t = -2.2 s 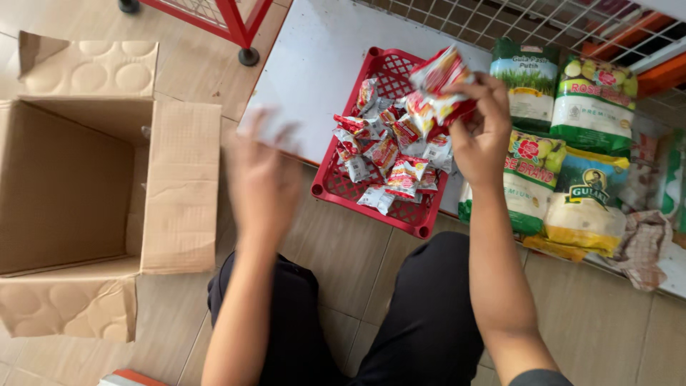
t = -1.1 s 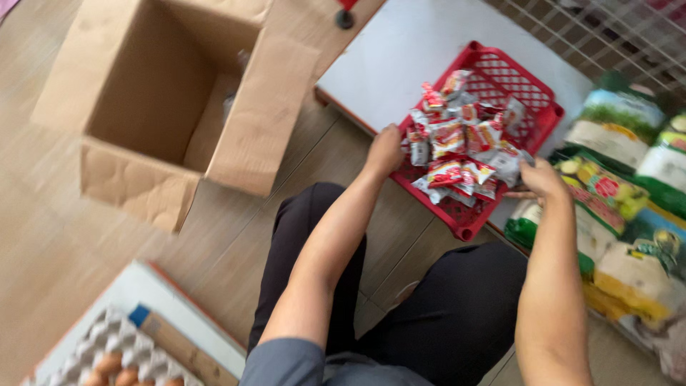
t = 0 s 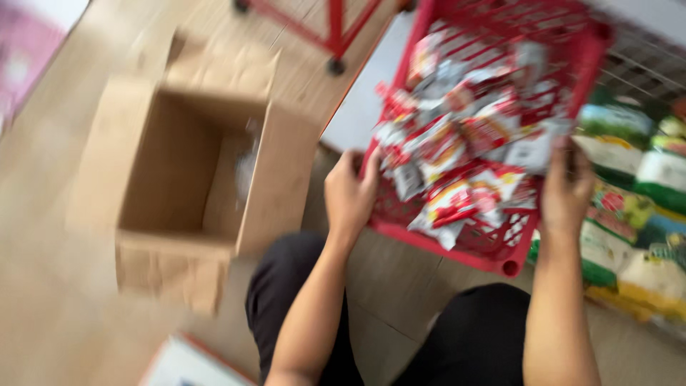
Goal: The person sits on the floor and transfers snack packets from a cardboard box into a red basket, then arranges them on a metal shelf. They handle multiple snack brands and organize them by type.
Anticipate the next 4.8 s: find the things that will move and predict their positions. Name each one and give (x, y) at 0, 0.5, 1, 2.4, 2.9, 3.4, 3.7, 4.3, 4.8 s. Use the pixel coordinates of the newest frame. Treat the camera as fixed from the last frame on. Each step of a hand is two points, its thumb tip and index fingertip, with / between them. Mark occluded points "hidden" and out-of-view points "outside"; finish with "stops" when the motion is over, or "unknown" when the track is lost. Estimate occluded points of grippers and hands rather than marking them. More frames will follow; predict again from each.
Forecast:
red plastic basket: (477, 129) (491, 131) (500, 159) (466, 179) (469, 178) (446, 286) stops
red Mi Goreng snack packet: hidden hidden hidden hidden hidden (515, 168) (467, 223) (428, 200) (425, 205)
left hand: (377, 152)/(367, 157) (385, 147)/(379, 152) (395, 170)/(383, 172) (397, 200)/(394, 169) (414, 188)/(396, 161) (501, 323)/(490, 216) (472, 228)/(458, 189) (433, 213)/(434, 194) (428, 205)/(425, 187)
right hand: (561, 144)/(556, 138) (550, 168)/(564, 160) (591, 167)/(581, 171) (501, 209)/(519, 205) (483, 193)/(511, 201) (520, 199)/(545, 170) (481, 256)/(509, 207) (468, 213)/(454, 207) (432, 187)/(462, 168)

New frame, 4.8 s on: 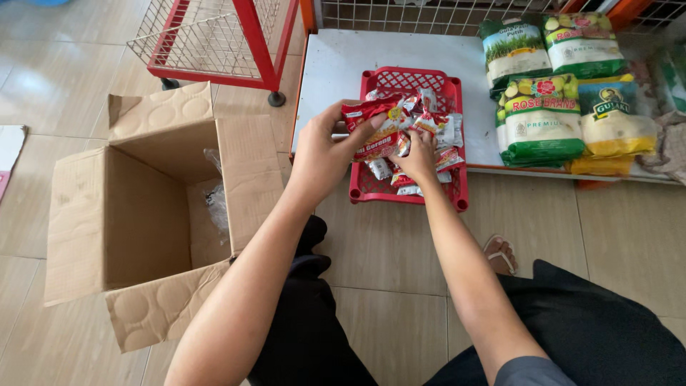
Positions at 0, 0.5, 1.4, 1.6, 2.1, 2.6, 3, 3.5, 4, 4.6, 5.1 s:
red Mi Goreng snack packet: (377, 124) (361, 130) (347, 129) (347, 127) (354, 130) (350, 129) (372, 138) (385, 142) (376, 137) (379, 129) outside
red Mi Goreng snack packet: hidden (420, 112) (385, 137) (386, 138) (390, 141) (415, 134) (407, 157) (422, 149) (410, 125) (415, 122) outside
left hand: (378, 119)/(372, 114) (360, 116)/(348, 125) (362, 111)/(361, 110) (363, 111)/(360, 108) (364, 114)/(365, 112) (347, 105)/(343, 114) (386, 128)/(382, 125) (402, 154)/(395, 116) (398, 145)/(390, 124) (403, 142)/(383, 114) outside
right hand: (390, 158)/(408, 133) (408, 134)/(424, 108) (381, 164)/(406, 99) (399, 131)/(401, 105) (423, 122)/(403, 129) (440, 121)/(434, 121) (418, 133)/(419, 135) (451, 112)/(439, 120) (442, 109)/(428, 113) (462, 114)/(442, 115) outside

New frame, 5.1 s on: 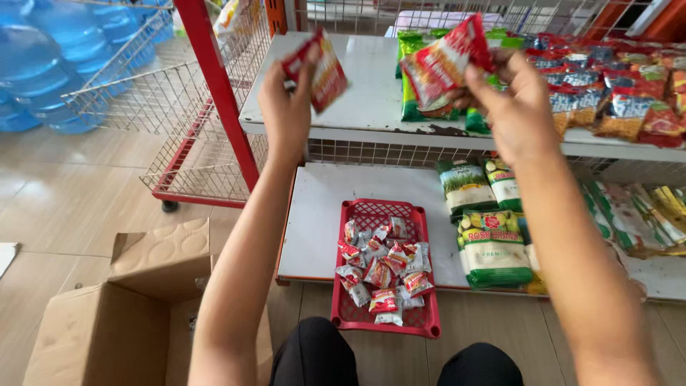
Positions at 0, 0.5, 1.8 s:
red Mi Goreng snack packet: (318, 72) (300, 70) (261, 107)
red Mi Goreng snack packet: (446, 64) (422, 34) (274, 40)
left hand: (312, 58)/(308, 66) (292, 59)/(288, 57) (250, 94)/(250, 103)
right hand: (470, 70)/(473, 58) (432, 43)/(436, 23) (288, 44)/(279, 30)

